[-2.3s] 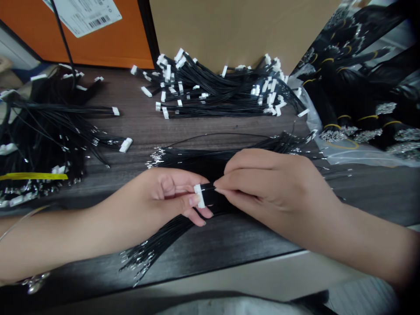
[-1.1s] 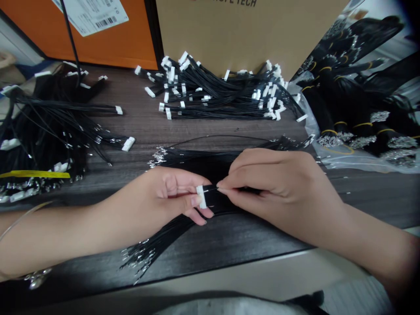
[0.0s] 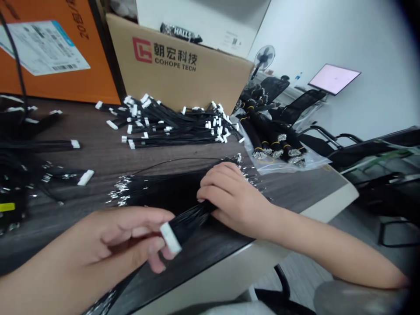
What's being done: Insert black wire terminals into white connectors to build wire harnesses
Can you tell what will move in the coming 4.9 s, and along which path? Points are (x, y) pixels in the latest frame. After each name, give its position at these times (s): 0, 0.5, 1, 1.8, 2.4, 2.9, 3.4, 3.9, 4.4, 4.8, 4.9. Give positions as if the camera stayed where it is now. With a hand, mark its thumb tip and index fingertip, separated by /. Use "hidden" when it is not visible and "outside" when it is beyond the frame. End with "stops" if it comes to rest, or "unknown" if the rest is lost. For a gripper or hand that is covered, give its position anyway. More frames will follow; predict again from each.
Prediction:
black wire harness with white connectors: (200, 213) outside hidden hidden hidden hidden hidden hidden hidden hidden hidden
large bundle of loose black wires with metal terminals: (177, 192) (177, 192) (177, 192) (183, 203) (177, 199) (183, 197) (182, 196) (183, 193) stops
black wire harness with white connectors: hidden hidden hidden hidden hidden hidden hidden hidden hidden (183, 131) (190, 123)
single black wire: (180, 158) (180, 158) (180, 158) (180, 158) (185, 162) (188, 165) (195, 160) (252, 108) (217, 126) hidden hidden
left hand: (166, 240)/(179, 230) (162, 262)/(186, 223) (158, 269)/(184, 219) (161, 231)/(167, 183) (161, 223)/(165, 177) (161, 221)/(165, 179) (161, 220)/(165, 179) (161, 219)/(165, 179) (160, 220)/(165, 180) (159, 215)/(165, 183) (159, 212)/(166, 182)
right hand: (208, 199)/(200, 201) (373, 31)/(311, 78) unknown

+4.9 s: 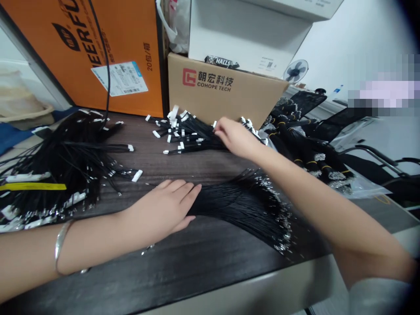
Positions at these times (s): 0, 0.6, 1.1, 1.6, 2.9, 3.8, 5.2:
large bundle of loose black wires with metal terminals: (213, 200) (205, 169) (206, 173) stops
black wire harness with white connectors: (224, 136) (296, 114) (250, 222) (217, 225) (225, 220) (220, 221) (223, 222)
small bunch of black wires with metal terminals: hidden hidden hidden (192, 184) hidden (217, 222) (217, 225)
left hand: (192, 215)/(199, 188) (189, 177)/(191, 156) (201, 228)/(203, 235) (187, 234)/(181, 250) (182, 223)/(175, 224) (182, 228)/(186, 225) (182, 228)/(186, 227)
right hand: (217, 133)/(217, 134) (299, 125)/(305, 122) (259, 222)/(252, 223) (177, 188)/(176, 190) unknown

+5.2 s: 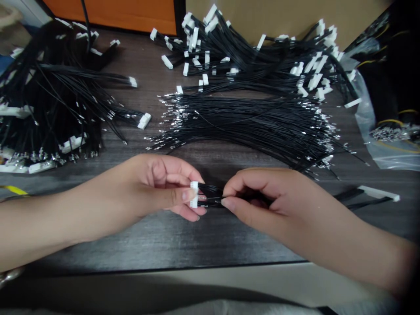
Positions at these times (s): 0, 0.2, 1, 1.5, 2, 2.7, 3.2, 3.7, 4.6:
black wire harness with white connectors: (276, 199) (275, 196) (271, 193) (270, 194) (267, 195) (267, 195) (267, 193) (264, 195) (271, 192)
small bunch of black wires with metal terminals: (259, 198) (259, 195) (255, 193) (253, 194) (251, 199) (250, 198) (246, 197) stops
right hand: (225, 200)/(226, 213) (227, 198)/(223, 199) (223, 198)/(226, 216) (224, 197)/(223, 206) (224, 195)/(219, 203) (224, 192)/(221, 202) (220, 193)/(214, 200) (222, 196)/(219, 200) (224, 195)/(215, 191)

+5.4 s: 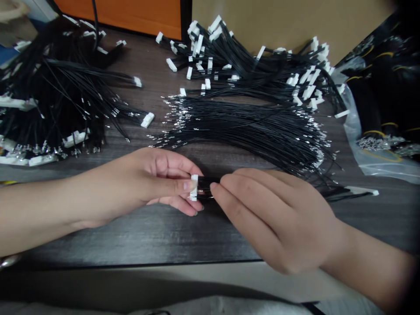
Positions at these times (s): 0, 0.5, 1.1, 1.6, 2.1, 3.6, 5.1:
right hand: (232, 207)/(220, 208) (220, 185)/(227, 195) (220, 184)/(223, 193) (218, 184)/(222, 191) (215, 183)/(221, 193) (235, 190)/(228, 198) (225, 187)/(219, 197)

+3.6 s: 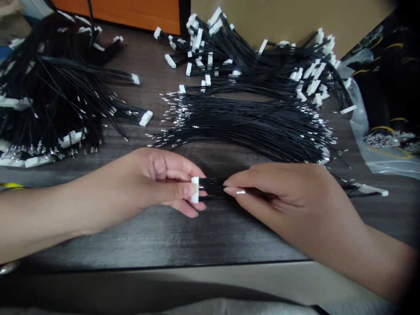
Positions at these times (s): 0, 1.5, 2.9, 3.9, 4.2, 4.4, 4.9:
small bunch of black wires with metal terminals: (256, 192) (246, 194) hidden hidden hidden hidden hidden
single black wire: hidden hidden hidden (278, 113) (291, 195) (295, 197) (294, 197)
left hand: (206, 194)/(212, 192) (207, 195)/(212, 193) (206, 193)/(212, 193) (205, 189)/(207, 188) (204, 185)/(209, 184) stops
right hand: (237, 190)/(231, 199) (227, 188)/(221, 197) (217, 185)/(218, 191) (226, 84)/(225, 96) (243, 187)/(242, 200) (234, 192)/(233, 203) (236, 190)/(235, 200)

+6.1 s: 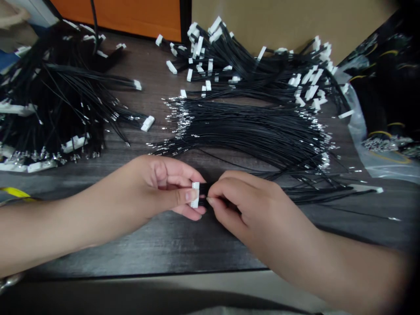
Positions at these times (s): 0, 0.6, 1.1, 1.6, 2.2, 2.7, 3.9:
black wire harness with white connectors: (269, 195) (257, 194) (268, 195) (268, 195) (277, 193) (282, 195) (268, 193)
left hand: (207, 202)/(213, 193) (203, 196)/(208, 192) (204, 192)/(211, 188) (206, 198)/(213, 187) (207, 186)/(217, 180) (210, 184)/(218, 186) (204, 189)/(208, 184)
right hand: (218, 200)/(214, 211) (215, 147)/(212, 152) (246, 184)/(243, 194) (243, 192)/(236, 200) (228, 195)/(219, 187) (234, 196)/(219, 177) (222, 189)/(220, 200)

